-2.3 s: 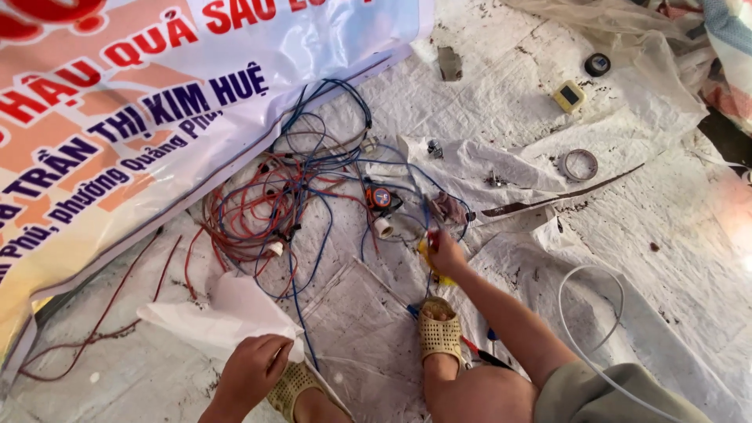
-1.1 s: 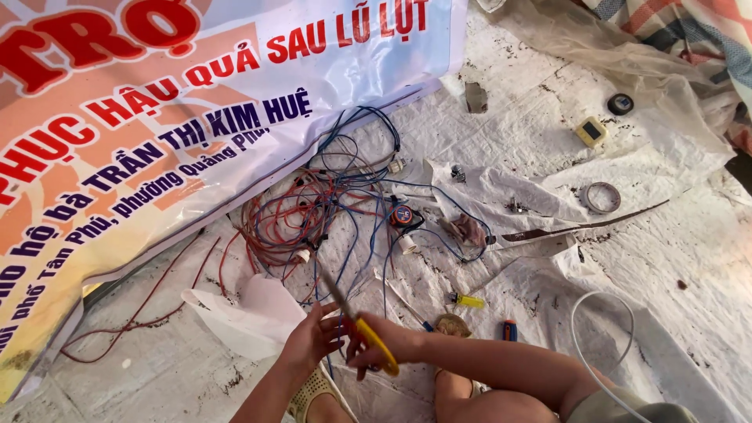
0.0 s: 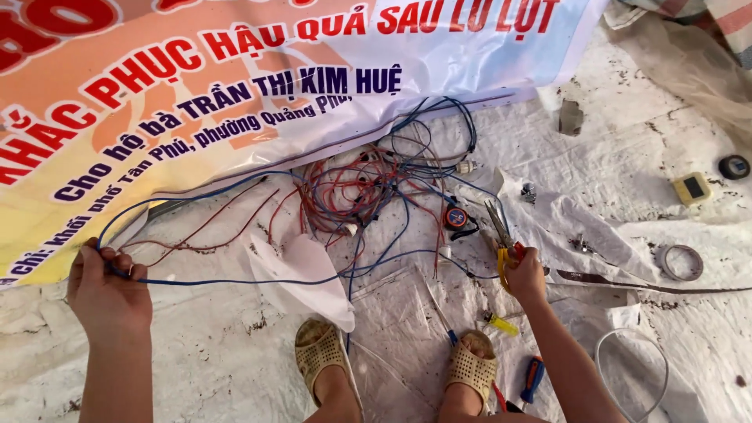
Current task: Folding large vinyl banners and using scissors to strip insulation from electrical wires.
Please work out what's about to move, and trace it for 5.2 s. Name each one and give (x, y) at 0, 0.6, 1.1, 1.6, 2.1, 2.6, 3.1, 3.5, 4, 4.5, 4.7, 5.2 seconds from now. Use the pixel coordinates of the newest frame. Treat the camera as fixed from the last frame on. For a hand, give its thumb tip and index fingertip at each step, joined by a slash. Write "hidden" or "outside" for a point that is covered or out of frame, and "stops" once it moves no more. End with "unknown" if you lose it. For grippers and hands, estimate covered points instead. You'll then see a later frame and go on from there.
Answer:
scissors with red and yellow handles: (506, 243) (503, 247) (486, 214) (473, 197) (544, 187) (654, 184) outside (672, 209) (554, 213) (447, 229) (446, 231) (455, 213)
blue electrical wire: (235, 282) (262, 292) (290, 289) (299, 291) (348, 297) (449, 249) (581, 215) (529, 214) (508, 214) (508, 214) (499, 215) (508, 210)
left hand: (86, 245)/(95, 241) (161, 251)/(159, 241) (199, 251)/(201, 242) (202, 260)/(206, 252) (227, 254)/(230, 247) (259, 270)/(265, 259) (293, 272)/(301, 265) (295, 272)/(304, 268) (273, 268)/(286, 269) (255, 277)/(268, 280) (259, 290)/(272, 292) (255, 292)/(269, 292)
right hand: (511, 263)/(523, 253) (499, 266)/(516, 251) (477, 228)/(496, 220) (469, 203)/(475, 202) (522, 191)/(528, 193) (638, 164)/(631, 175) outside (659, 206)/(680, 214) (555, 224)/(575, 210) (459, 236)/(461, 223) (460, 232)/(458, 222) (468, 225)/(473, 206)

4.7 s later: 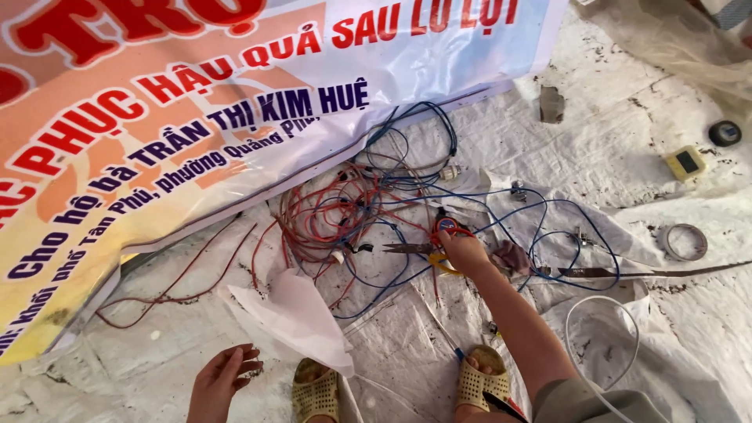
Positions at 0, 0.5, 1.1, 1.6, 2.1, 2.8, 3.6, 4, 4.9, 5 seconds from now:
scissors with red and yellow handles: (431, 249) (438, 230) (455, 282) outside outside outside outside outside outside outside
blue electrical wire: (484, 227) (492, 222) outside outside outside outside outside outside outside outside
left hand: (233, 353)/(249, 352) (228, 359)/(245, 355) outside/(309, 395) outside outside outside outside outside outside outside
right hand: (446, 249)/(442, 238) (452, 241)/(455, 221) (421, 351)/(445, 274) outside outside outside outside outside outside outside

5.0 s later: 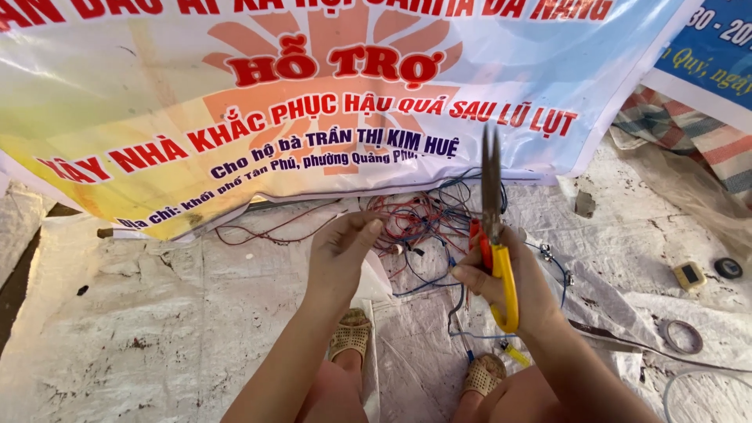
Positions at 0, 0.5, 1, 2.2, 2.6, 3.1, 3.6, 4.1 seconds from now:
scissors with red and yellow handles: (492, 231) (496, 229) (495, 231) (484, 231) (498, 227) (499, 222) (502, 223) (508, 217)
left hand: (373, 223)/(379, 220) (386, 225)/(396, 216) (389, 227)/(399, 218) (436, 249)/(437, 247) (433, 245)/(436, 247) (429, 244)/(437, 246) (438, 249)/(441, 250) (435, 246)/(439, 248)
right hand: (454, 274)/(475, 242) (454, 268)/(474, 236) (453, 268)/(474, 236) (447, 270)/(465, 239) (452, 267)/(472, 237) (454, 261)/(469, 236) (457, 261)/(475, 235) (461, 249)/(478, 229)

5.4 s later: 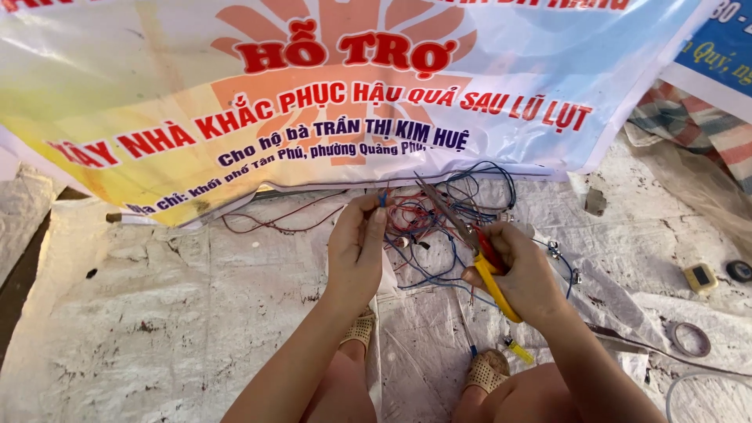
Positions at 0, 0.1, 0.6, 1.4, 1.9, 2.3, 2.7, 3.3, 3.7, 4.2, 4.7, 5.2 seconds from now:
scissors with red and yellow handles: (474, 243) (468, 242) (456, 247) (458, 258) (456, 270) (456, 268) (454, 267) (459, 261) (474, 263) (479, 269) (471, 259) (472, 254)
blue electrical wire: (411, 268) (407, 268) (406, 272) (408, 278) (407, 289) (411, 289) (415, 286) (423, 308) (438, 300) (444, 323) (432, 304) (432, 321)
left hand: (377, 213)/(392, 204) (376, 212)/(388, 201) (379, 213)/(383, 202) (383, 220)/(396, 206) (389, 227)/(405, 218) (404, 233)/(401, 226) (398, 234)/(400, 224) (396, 233)/(405, 234) (408, 250)/(415, 252) (410, 267)/(429, 266) (422, 247)/(410, 229) (407, 241)/(412, 226)
right hand: (464, 273)/(483, 235) (459, 276)/(477, 237) (460, 283)/(467, 241) (451, 288)/(465, 253) (451, 290)/(456, 268) (445, 300)/(462, 273) (439, 305)/(462, 265) (451, 291)/(473, 245) (490, 273)/(488, 240) (496, 263)/(492, 240) (466, 290)/(475, 246) (473, 277)/(480, 238)

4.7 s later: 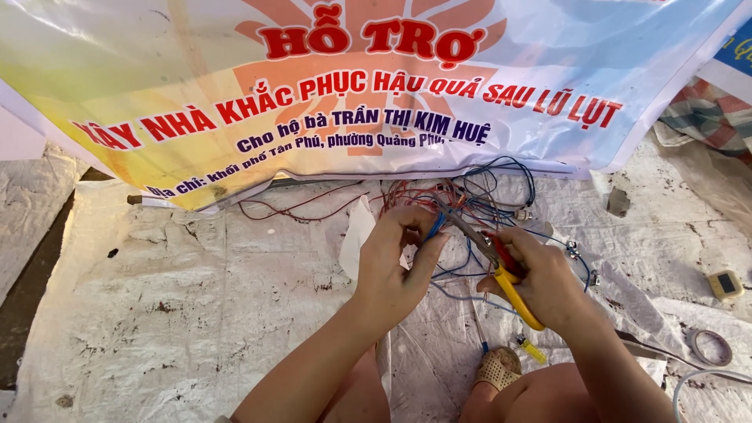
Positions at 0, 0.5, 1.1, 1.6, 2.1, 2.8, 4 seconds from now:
scissors with red and yellow handles: (490, 251) (492, 247) (491, 251) (482, 278) (477, 277) (476, 260) (483, 249)
blue electrical wire: (452, 296) (453, 314) (448, 286) (429, 292) (424, 331) (425, 273) (438, 342)
left hand: (444, 238)/(432, 218) (429, 230)/(435, 215) (412, 231)/(423, 239) (395, 265)/(404, 279) (395, 269)/(404, 278) (425, 233)/(416, 221) (412, 237)/(428, 238)
right hand: (484, 283)/(495, 238) (492, 270)/(501, 230) (503, 276)/(503, 232) (493, 309)/(485, 261) (473, 310)/(481, 253) (465, 302)/(483, 257) (494, 261)/(501, 228)

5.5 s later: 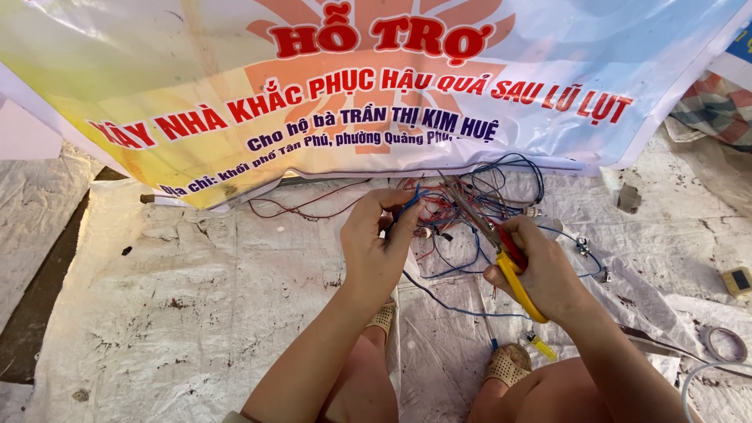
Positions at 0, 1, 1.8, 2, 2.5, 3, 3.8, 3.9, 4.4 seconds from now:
scissors with red and yellow handles: (493, 237) (500, 241) (507, 236) (501, 234) (500, 235) (498, 231) (491, 246) (492, 251) (472, 282)
blue electrical wire: (444, 305) (446, 314) (449, 313) (451, 315) (453, 315) (456, 324) (441, 326) (440, 326) (421, 321)
left hand: (422, 206)/(412, 195) (433, 211)/(424, 206) (441, 225)/(444, 228) (444, 226)/(447, 230) (447, 226)/(450, 224) (444, 220)/(442, 215) (426, 238)/(430, 233) (424, 244)/(429, 242) (408, 273)/(407, 282)
right hand: (485, 268)/(499, 230) (504, 265)/(512, 221) (508, 250)/(522, 214) (504, 249)/(515, 213) (502, 253)/(508, 215) (505, 245)/(511, 213) (509, 265)/(507, 225) (507, 273)/(501, 229) (492, 310)/(472, 261)

